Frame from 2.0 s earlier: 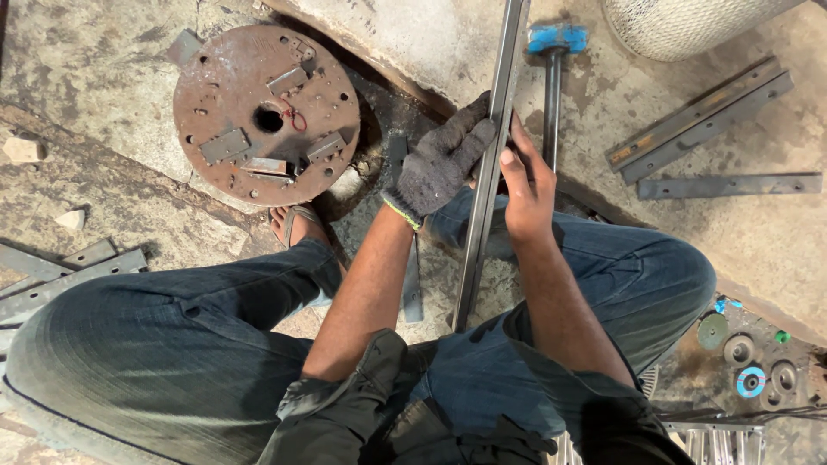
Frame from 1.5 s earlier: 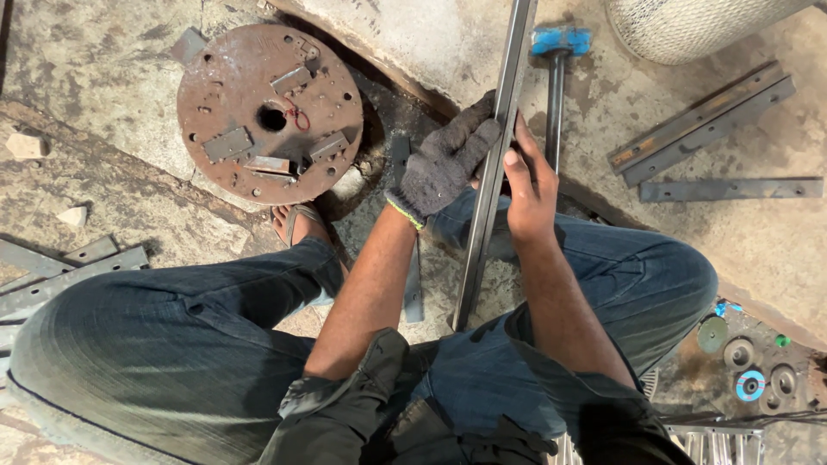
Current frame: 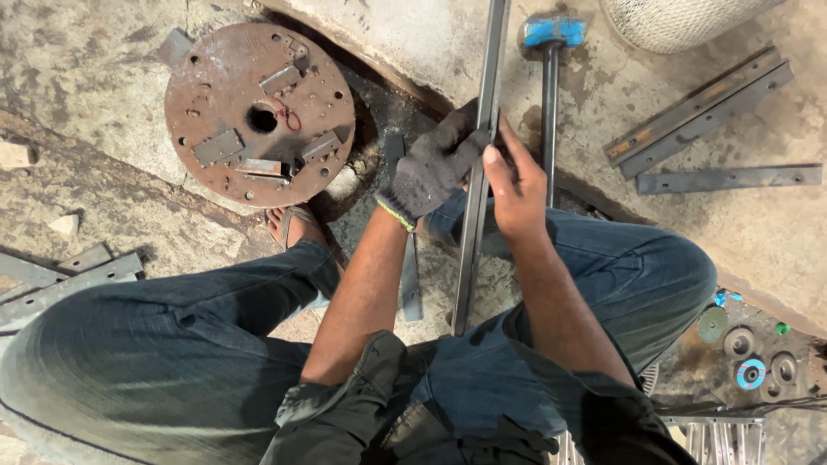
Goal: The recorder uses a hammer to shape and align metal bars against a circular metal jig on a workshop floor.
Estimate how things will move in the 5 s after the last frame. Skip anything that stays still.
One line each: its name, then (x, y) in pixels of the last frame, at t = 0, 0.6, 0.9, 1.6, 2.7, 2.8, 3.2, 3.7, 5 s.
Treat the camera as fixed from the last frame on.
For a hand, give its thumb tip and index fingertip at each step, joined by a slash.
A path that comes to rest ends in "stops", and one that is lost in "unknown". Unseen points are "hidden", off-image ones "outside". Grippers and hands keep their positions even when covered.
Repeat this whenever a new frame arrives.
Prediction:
blue-headed hammer: (549, 96) (549, 96) (549, 96) (549, 96) (481, 114) (484, 112) (491, 105) (477, 90) (552, 102)
flat steel bar with holes: (490, 152) (473, 123) (435, 72) (436, 78) (452, 60) (448, 57) (451, 84) (436, 110) (453, 40)
square steel rod: (481, 155) (401, 214) (386, 165) stops
left hand: (480, 143)/(484, 113) (408, 202)/(393, 200) (364, 131)/(373, 143) (411, 151)/(414, 168) (436, 106)/(435, 128) (431, 112)/(436, 137) (424, 161)/(419, 175) (412, 191)/(408, 208) (434, 116)/(455, 147)
right hand: (490, 152)/(497, 119) (462, 148)/(480, 123) (450, 139)/(470, 91) (495, 102)/(505, 72) (478, 127)/(495, 144) (474, 120)/(490, 135) (479, 116)/(499, 130) (474, 102)/(495, 128) (554, 125)/(569, 116)

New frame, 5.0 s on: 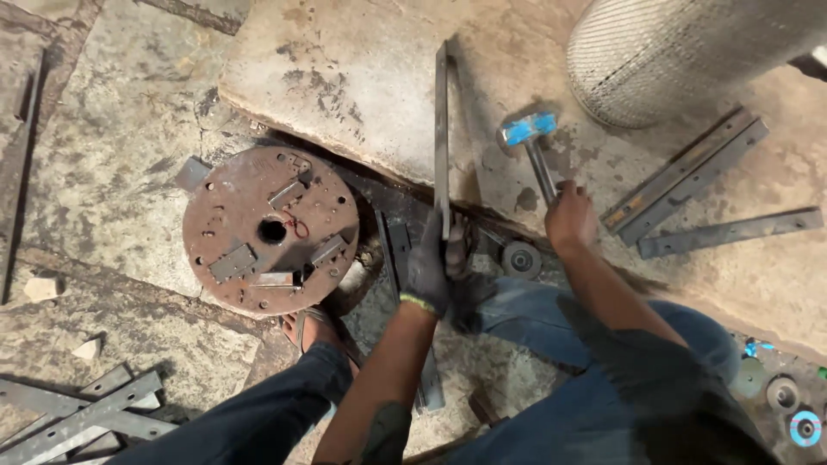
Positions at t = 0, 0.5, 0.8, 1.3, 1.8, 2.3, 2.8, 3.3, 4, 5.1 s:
blue-headed hammer: (544, 174) (559, 182) (559, 182) (543, 174) (509, 126) (458, 137) (497, 143) (542, 177) (548, 189) (548, 189)
flat steel bar with holes: (442, 145) (453, 116) (459, 126) (431, 138) (431, 146) (432, 146) (437, 148) (457, 122) (480, 202) (467, 188)
square steel rod: (392, 271) (392, 271) (392, 271) (392, 271) (392, 271) (392, 271) (392, 271) (392, 271) (392, 271) (407, 259)
left hand: (432, 214)/(455, 241) (441, 168)/(462, 193) (446, 180)/(466, 206) (418, 226)/(419, 240) (417, 220)/(417, 234) (422, 253)/(419, 235) (423, 244)/(422, 243) (449, 184)/(467, 209) (485, 277)/(501, 300) (414, 270)/(403, 265)
right hand: (549, 195)/(562, 185) (471, 248)/(481, 204) (506, 201)/(515, 178) (537, 197)/(556, 190) (490, 146)/(507, 149) (463, 146)/(476, 162) (492, 164)/(514, 177) (555, 172)/(561, 163) (490, 192)/(466, 208) (463, 242)/(461, 240)

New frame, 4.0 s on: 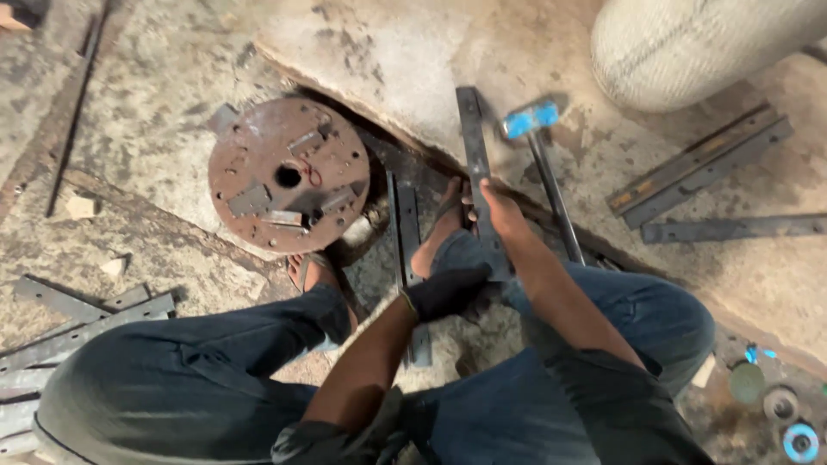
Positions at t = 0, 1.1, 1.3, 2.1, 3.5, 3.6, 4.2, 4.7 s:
flat steel bar with holes: (481, 183) (464, 159) (454, 168) (475, 169) (491, 180) stops
square steel rod: (398, 258) (397, 241) (392, 204) (464, 128) (483, 170) stops
left hand: (477, 256)/(491, 281) (412, 250)/(402, 246) (402, 209)/(399, 204) (463, 158)/(457, 149) (478, 163)/(474, 160) stops
right hand: (492, 176)/(468, 191) (455, 210)/(454, 211) (450, 216)/(449, 208) (469, 226)/(459, 231) (499, 212)/(477, 225) stops

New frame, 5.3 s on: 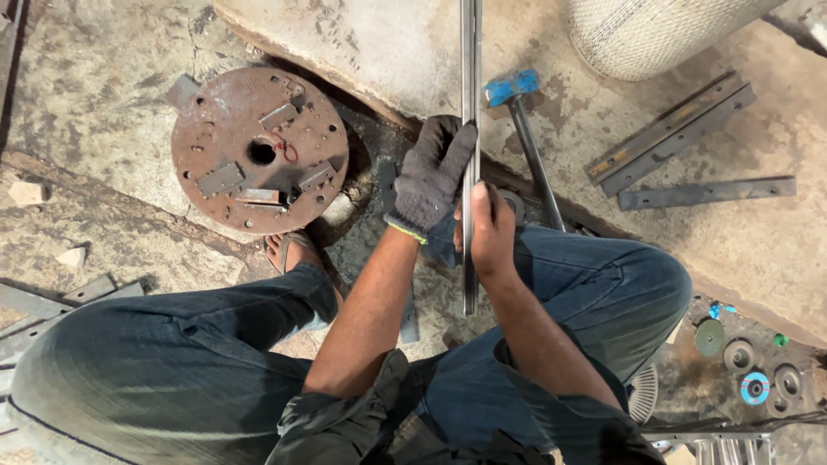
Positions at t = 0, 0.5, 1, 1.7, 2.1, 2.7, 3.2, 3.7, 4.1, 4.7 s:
flat steel bar with holes: (477, 149) (482, 140) (468, 148) (471, 172) (476, 166) stops
square steel rod: (468, 149) (456, 133) (460, 142) (460, 174) (465, 167) stops
right hand: (486, 187)/(464, 201) (468, 198)/(480, 170) (461, 200)/(471, 162) (476, 202)/(472, 157) (481, 192)/(482, 150) (478, 193)/(482, 150) (478, 194)/(482, 150) (482, 197)/(483, 155) stops

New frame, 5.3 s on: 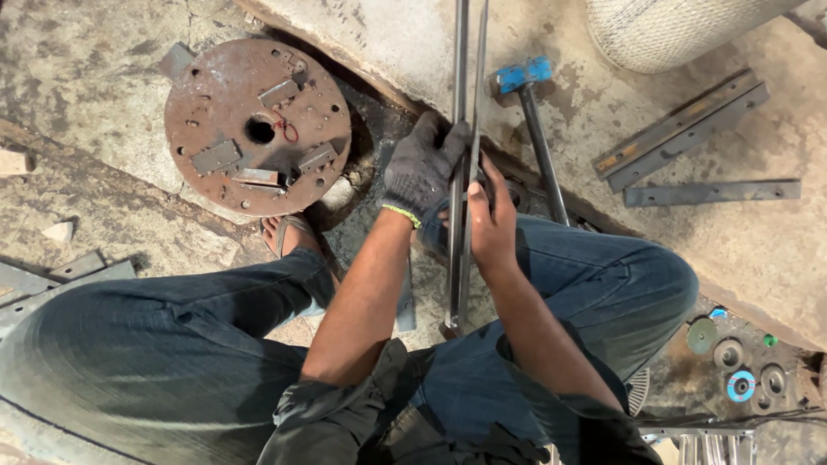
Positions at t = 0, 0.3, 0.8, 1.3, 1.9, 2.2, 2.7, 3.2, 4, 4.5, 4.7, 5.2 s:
blue-headed hammer: (539, 139) (539, 139) (539, 139) (533, 144) (500, 90) (511, 73) (475, 59) (495, 55) (538, 78) stops
flat steel bar with holes: (474, 155) (473, 171) (439, 135) (431, 96) (436, 80) (444, 74) (433, 115) (427, 124) (451, 75) (444, 83) stops
square steel rod: (459, 155) (397, 190) (389, 214) (386, 174) stops
left hand: (468, 125)/(450, 135) (409, 170)/(395, 173) (394, 178)/(391, 190) (420, 130)/(425, 148) (425, 111)/(423, 136) (424, 129)/(423, 150) (412, 181)/(415, 204) (407, 194)/(409, 214) (433, 143)/(447, 130) (435, 142)/(462, 149) (432, 144)/(457, 149) (431, 142)/(446, 157)
right hand: (475, 188)/(478, 155) (468, 186)/(476, 163) (425, 146)/(447, 121) (526, 157)/(548, 150) (497, 105)/(504, 100) (503, 93)/(510, 105) (465, 70)/(482, 88) (487, 64)/(500, 90) (474, 152)/(487, 122) (457, 170)/(458, 140) (456, 170)/(459, 138) (491, 111)/(505, 93)

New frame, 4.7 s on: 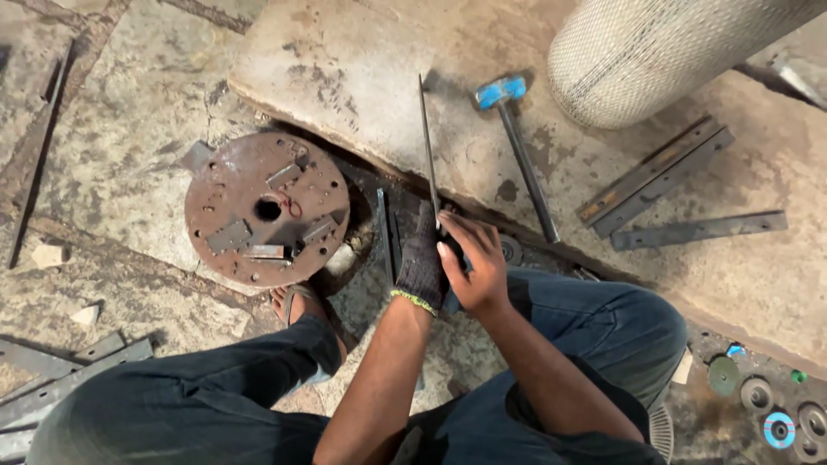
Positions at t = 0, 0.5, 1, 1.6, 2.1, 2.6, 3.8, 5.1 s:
blue-headed hammer: (519, 150) (519, 150) (517, 138) (468, 106) (455, 132) (508, 148) (501, 160) (501, 160)
flat steel bar with holes: (429, 152) (434, 154) (411, 161) (408, 155) (406, 161) (422, 154) (437, 200) (438, 152)
square steel rod: (386, 245) (386, 245) (386, 245) (386, 245) (386, 245) (386, 245) (385, 273) (420, 154)
left hand: (423, 211)/(448, 215) (422, 210)/(438, 221) (396, 258)/(391, 245) (389, 234)/(387, 250) (393, 241)/(390, 245) (415, 209)/(426, 230) (386, 270)/(370, 281) (420, 179)/(421, 168)
right hand: (444, 246)/(444, 217) (476, 182)/(487, 164) (512, 176)/(534, 162) (460, 146)/(466, 166) (458, 162)/(476, 178) (499, 172)/(514, 165) (430, 219)/(436, 232) (440, 228)/(433, 232)

